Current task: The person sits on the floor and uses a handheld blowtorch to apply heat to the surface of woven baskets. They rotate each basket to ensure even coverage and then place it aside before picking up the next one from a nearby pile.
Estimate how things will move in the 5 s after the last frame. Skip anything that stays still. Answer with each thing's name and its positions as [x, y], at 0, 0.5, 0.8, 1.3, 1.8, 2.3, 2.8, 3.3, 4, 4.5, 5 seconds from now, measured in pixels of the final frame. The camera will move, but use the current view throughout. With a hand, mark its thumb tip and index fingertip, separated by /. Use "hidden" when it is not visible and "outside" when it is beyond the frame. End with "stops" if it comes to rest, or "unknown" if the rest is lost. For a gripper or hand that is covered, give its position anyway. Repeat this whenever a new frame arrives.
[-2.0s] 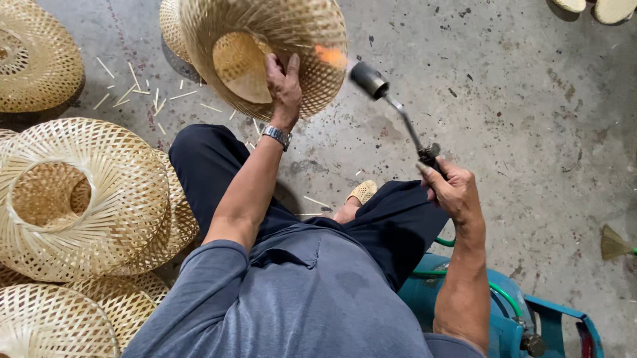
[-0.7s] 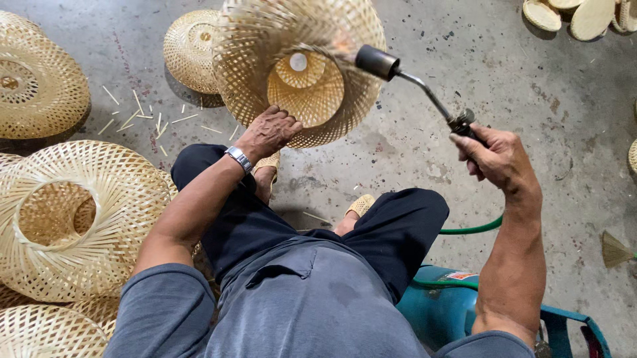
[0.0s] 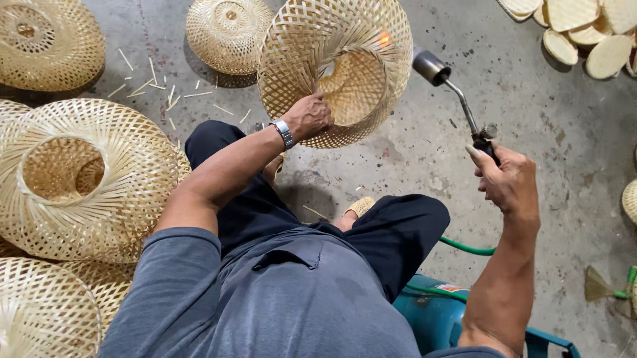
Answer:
woven bamboo basket with wide opening: [335, 70] [324, 62] [225, 33] [44, 183] [32, 183] [5, 171] [120, 157] hidden hidden hidden hidden
handheld gas blowtorch: [458, 94] [396, 78] [476, 124] [433, 86] [439, 90] [431, 104] [449, 122] [444, 142] [426, 134] [428, 129] [425, 127]
left hand: [324, 93]/[317, 104] [323, 103]/[318, 105] [245, 49]/[236, 42] [68, 141]/[34, 123] [91, 160]/[33, 142] [93, 161]/[33, 145] [223, 121]/[208, 99] [430, 215]/[438, 198] [431, 203]/[437, 197] [432, 193]/[436, 191] [431, 189]/[433, 187]
right hand: [469, 148]/[473, 151] [431, 132]/[427, 122] [467, 125]/[469, 120] [439, 126]/[447, 131] [443, 138]/[451, 143] [431, 163]/[433, 168] [429, 180]/[442, 168] [416, 211]/[459, 200] [425, 225]/[469, 219] [448, 266]/[487, 275] [515, 307]/[554, 335]

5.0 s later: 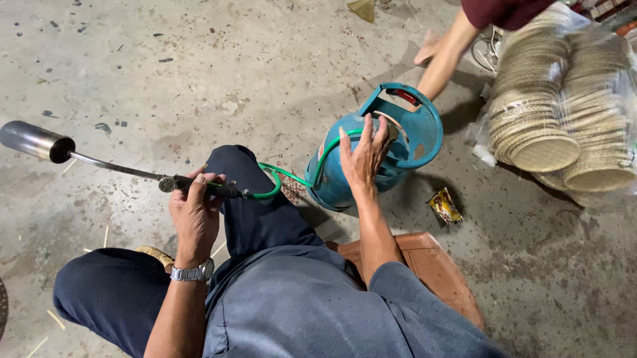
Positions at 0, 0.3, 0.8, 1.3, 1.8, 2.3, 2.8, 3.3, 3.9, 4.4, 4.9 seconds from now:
handheld gas blowtorch: [108, 166] [108, 154] [105, 126] [61, 61] outside outside outside outside outside outside outside
left hand: [198, 177]/[199, 170] [197, 169]/[200, 162] [188, 144]/[190, 143] [138, 80]/[137, 82] outside/[68, 10] outside/[87, 3] outside outside outside outside outside
right hand: [341, 132]/[368, 114] [357, 109]/[386, 92] [349, 115]/[371, 101] [347, 121]/[361, 119] [349, 126]/[366, 135] [336, 125]/[357, 115] [336, 233]/[327, 246] [352, 117]/[343, 124] [381, 106]/[356, 125] [443, 80]/[429, 77] [452, 83]/[438, 75]

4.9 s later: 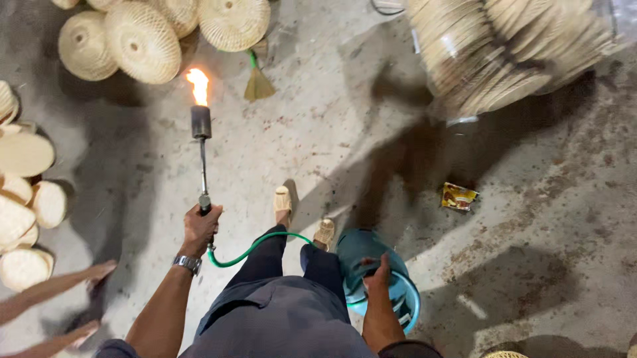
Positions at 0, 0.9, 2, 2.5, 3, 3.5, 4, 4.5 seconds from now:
handheld gas blowtorch: [203, 164] [206, 65] outside outside outside outside outside outside
teal gas cylinder: [376, 280] [374, 211] [356, 90] [337, 70] [333, 53] [328, 14] outside outside
left hand: [220, 206]/[217, 213] [212, 103]/[210, 110] [151, 33]/[153, 42] outside/[145, 1] outside outside outside outside
right hand: [388, 247]/[374, 250] [362, 162]/[359, 166] [327, 31]/[327, 31] [316, 7]/[310, 8] outside outside outside outside

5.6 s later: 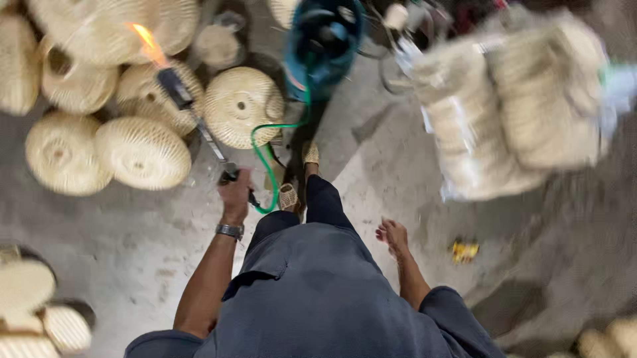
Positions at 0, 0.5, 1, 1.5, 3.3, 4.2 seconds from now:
handheld gas blowtorch: [202, 129] [230, 165] [338, 247] [361, 267] [243, 202] [106, 61]
reddish-brown plastic chair: hidden outside outside outside [455, 298] [392, 179]
left hand: [246, 172]/[245, 176] [271, 182]/[269, 193] [387, 219]/[382, 226] [408, 226]/[405, 229] [223, 180]/[223, 188] [149, 72]/[145, 69]
right hand: [380, 214]/[378, 219] [369, 316]/[363, 321] outside outside [427, 276]/[426, 277] [422, 123]/[421, 128]

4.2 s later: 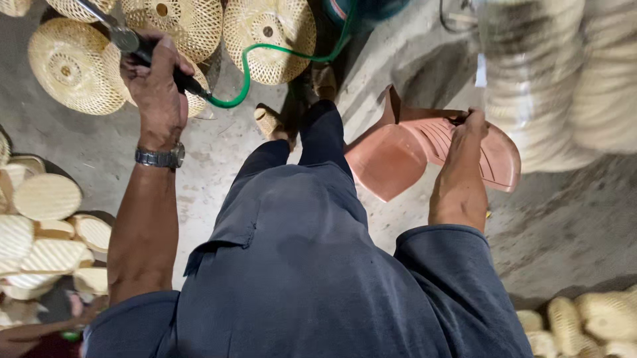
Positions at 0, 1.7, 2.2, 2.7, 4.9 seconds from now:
handheld gas blowtorch: [114, 28] outside outside outside hidden
reddish-brown plastic chair: [418, 149] [341, 117] stops
left hand: [168, 42]/[163, 37] [340, 104]/[338, 102] [331, 96]/[321, 97] [301, 88]/[288, 89] [291, 69]/[290, 72]
right hand: [473, 106]/[470, 110] outside unknown

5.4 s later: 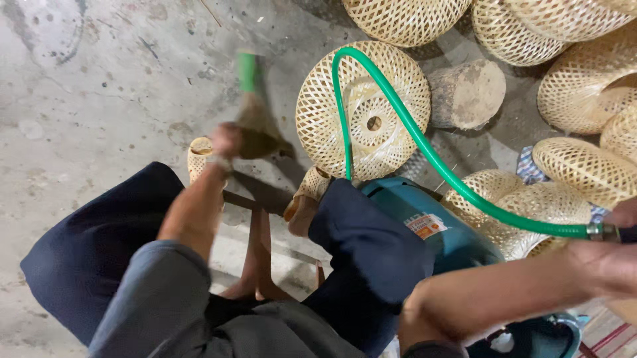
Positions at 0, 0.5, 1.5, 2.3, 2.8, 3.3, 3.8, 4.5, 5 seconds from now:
handheld gas blowtorch: [619, 234] [620, 238] outside outside outside outside [366, 355] outside outside
small straw broom with green handle: [253, 117] outside stops
round woven bamboo basket with small hole: [363, 109] [363, 109] [286, 90] [65, 159] outside outside outside [72, 272] [76, 279]
left hand: [232, 113]/[224, 114] [270, 115]/[259, 102] [256, 125]/[245, 101] outside outside outside outside outside outside

